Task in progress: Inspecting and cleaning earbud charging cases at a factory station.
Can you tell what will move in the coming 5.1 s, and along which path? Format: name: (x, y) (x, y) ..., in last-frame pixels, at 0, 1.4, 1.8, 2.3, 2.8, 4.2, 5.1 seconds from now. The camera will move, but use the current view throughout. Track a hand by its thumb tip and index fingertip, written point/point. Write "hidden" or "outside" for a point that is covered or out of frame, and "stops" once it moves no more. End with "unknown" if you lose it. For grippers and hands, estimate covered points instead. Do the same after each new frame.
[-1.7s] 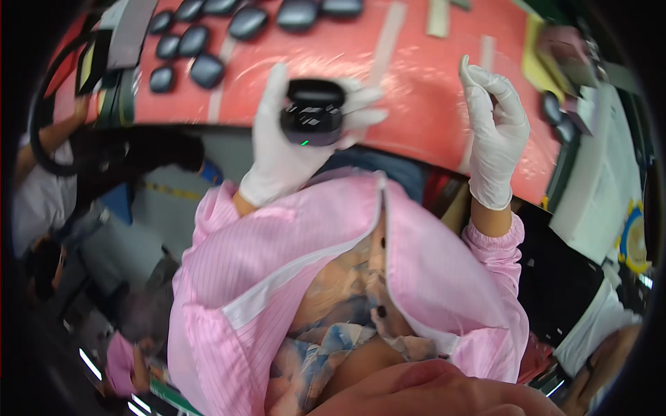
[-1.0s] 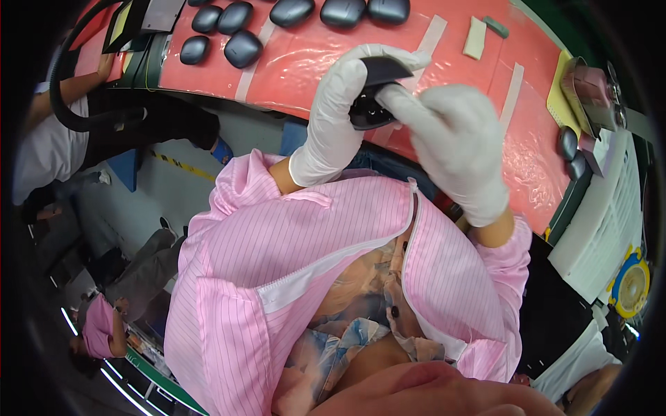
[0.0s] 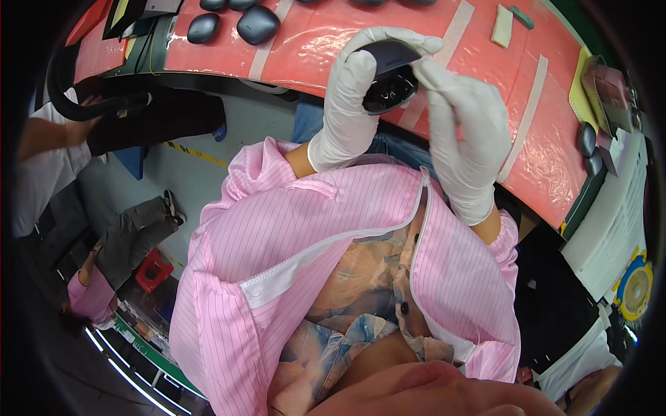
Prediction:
dark gray earbud charging case: (389, 77) (159, 97) (212, 111) (291, 97) (325, 82) (338, 49) (368, 42)
small white cleaning cloth: (418, 67) (447, 61) (425, 71) (351, 66) (315, 113) (401, 60) (396, 61)
left hand: (355, 51)/(417, 40) (150, 107)/(162, 88) (168, 121)/(218, 73) (227, 89)/(329, 44) (259, 68)/(356, 44) (266, 26)/(351, 5) (335, 14)/(394, 25)
right hand: (433, 93)/(430, 73) (459, 74)/(444, 50) (432, 90)/(422, 68) (372, 86)/(346, 70) (347, 126)/(328, 116) (405, 87)/(392, 73) (398, 113)/(401, 99)

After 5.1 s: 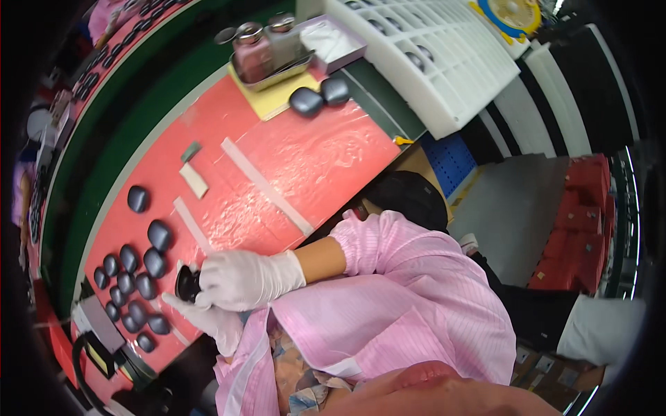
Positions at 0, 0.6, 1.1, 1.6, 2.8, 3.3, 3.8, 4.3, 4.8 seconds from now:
dark gray earbud charging case: (187, 284) (194, 317) (188, 369) (183, 371) (195, 335) (199, 312) (201, 298) (200, 299) (202, 292)
small white cleaning cloth: (191, 295) (194, 291) (201, 242) (185, 274) (200, 277) (195, 293) (199, 277) stops
left hand: (164, 293)/(182, 261) (157, 323)/(181, 289) (183, 381)/(179, 368) (175, 390)/(168, 362) (172, 361)/(180, 300) (172, 326)/(183, 286) (184, 311)/(186, 279) (180, 311)/(180, 282) (185, 300)/(182, 276)
right hand: (222, 305)/(216, 299) (213, 278)/(191, 293) (211, 244)/(198, 244) (197, 278)/(184, 278) (212, 276)/(195, 280) (211, 291)/(200, 297) (218, 287)/(215, 286) (210, 278)/(207, 281) (211, 276)/(206, 280)

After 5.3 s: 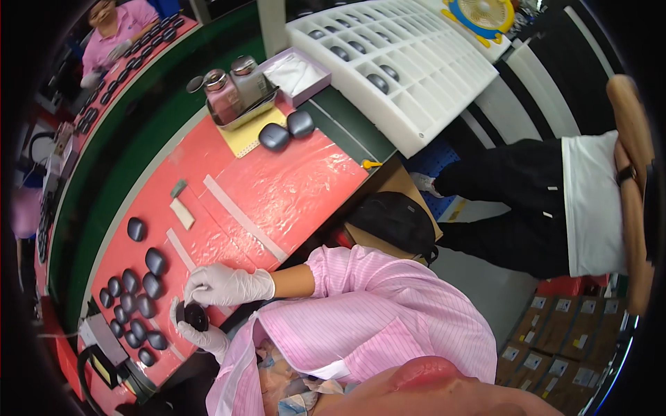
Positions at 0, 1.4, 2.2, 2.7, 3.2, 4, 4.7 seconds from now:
dark gray earbud charging case: (193, 315) (184, 396) (182, 310) (185, 309) (190, 307) (195, 297) (195, 286)
small white cleaning cloth: (188, 297) (195, 292) (190, 311) (191, 248) (193, 246) (192, 262) hidden
left hand: (176, 323)/(174, 299) (179, 403)/(180, 393) (148, 314)/(169, 288) (153, 310)/(180, 285) (157, 311)/(182, 280) (176, 303)/(184, 273) (193, 291)/(186, 272)
right hand: (196, 296)/(193, 301) (203, 293)/(195, 295) (200, 292)/(185, 296) (201, 250)/(189, 246) (204, 250)/(192, 245) (201, 261)/(187, 259) (208, 288)/(208, 279)

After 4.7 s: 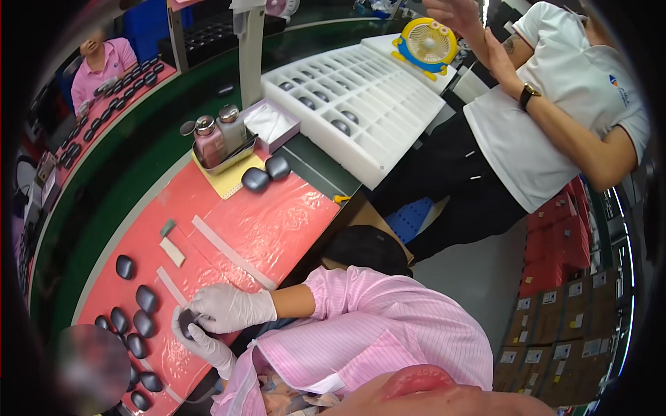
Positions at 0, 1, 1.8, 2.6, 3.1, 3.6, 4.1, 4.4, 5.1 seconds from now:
dark gray earbud charging case: (188, 322) (194, 321) (194, 327) (212, 321) (216, 325) (214, 319) (217, 321) (202, 388) outside
small white cleaning cloth: hidden (197, 304) (194, 306) (205, 271) (203, 274) (200, 277) (215, 267) (212, 262) hidden
left hand: (187, 326)/(177, 310) (187, 325)/(179, 305) (187, 331)/(177, 311) (219, 323)/(204, 298) (227, 330)/(210, 302) (225, 318)/(207, 298) (225, 322)/(211, 300) (186, 387)/(203, 365) outside
right hand: (202, 323)/(201, 315) (202, 306)/(197, 306) (201, 305)/(194, 308) (212, 277)/(205, 273) (213, 276)/(204, 272) (206, 279)/(199, 277) (220, 271)/(212, 268) (217, 265)/(206, 260) (253, 182)/(241, 172)

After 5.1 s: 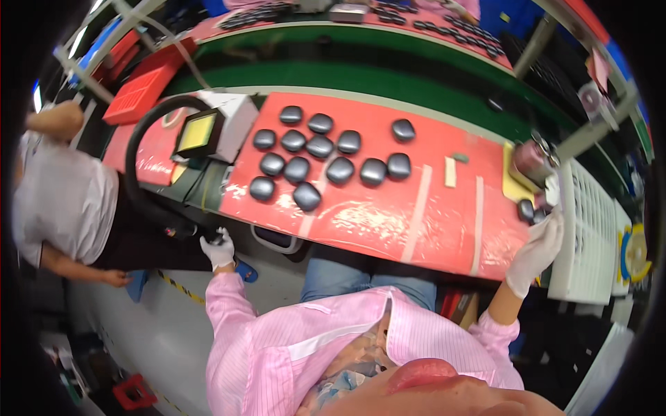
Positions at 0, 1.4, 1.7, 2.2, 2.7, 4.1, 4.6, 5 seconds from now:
dark gray earbud charging case: (213, 237) (375, 244) (378, 240) (383, 248) (376, 235) (381, 247) (378, 253) (373, 256)
small white cleaning cloth: hidden (398, 240) (383, 238) (374, 225) (372, 219) (403, 241) (426, 234) (413, 242)
left hand: (200, 235)/(215, 229) (351, 212)/(390, 224) (351, 211)/(389, 226) (357, 214)/(393, 228) (355, 205)/(386, 219) (362, 233)/(398, 232) (348, 253)/(400, 232) (327, 252)/(392, 231)
right hand: (546, 217)/(543, 202) (414, 245)/(401, 238) (407, 243)/(398, 235) (399, 227)/(387, 217) (393, 224)/(381, 218) (417, 248)/(406, 241) (434, 242)/(428, 233) (422, 247)/(417, 241)

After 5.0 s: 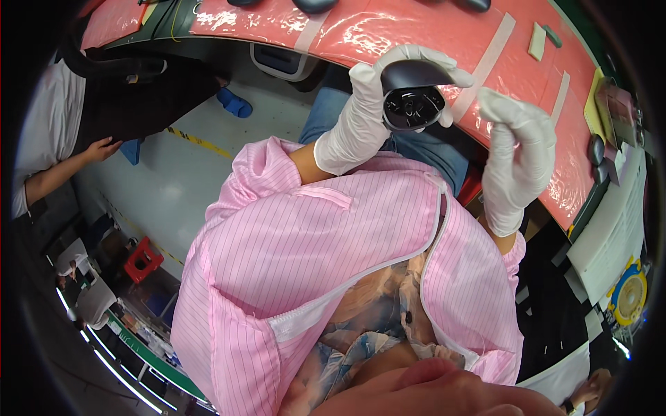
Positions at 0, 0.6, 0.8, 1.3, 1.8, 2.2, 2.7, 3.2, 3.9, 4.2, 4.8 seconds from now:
dark gray earbud charging case: (414, 95) (415, 90) (409, 88) (415, 87) (398, 69) (412, 44) (456, 80) (458, 80) (453, 73) (473, 87) (587, 146)
small white cleaning cloth: (485, 100) (523, 69) (502, 73) (413, 46) (496, 69) (495, 69) (523, 72) (523, 72) (490, 75) (470, 101) (534, 92)
left hand: (327, 65)/(450, 69) (363, 24)/(461, 66) (331, 24)/(459, 60) (376, 15)/(439, 57) (332, 36)/(451, 45) outside/(440, 26) (447, 48)/(491, 75) (446, 37)/(488, 71) (449, 41)/(480, 67) (472, 115)/(487, 46) (518, 70)/(518, 77)
right hand: (492, 113)/(491, 101) (521, 88)/(526, 78) (505, 92)/(509, 81) (452, 62)/(426, 50) (502, 87)/(498, 71) (507, 84)/(515, 63) (469, 118)/(488, 45) (478, 109)/(491, 63) (494, 94)/(495, 71) (500, 109)/(489, 88) (590, 166)/(589, 137)

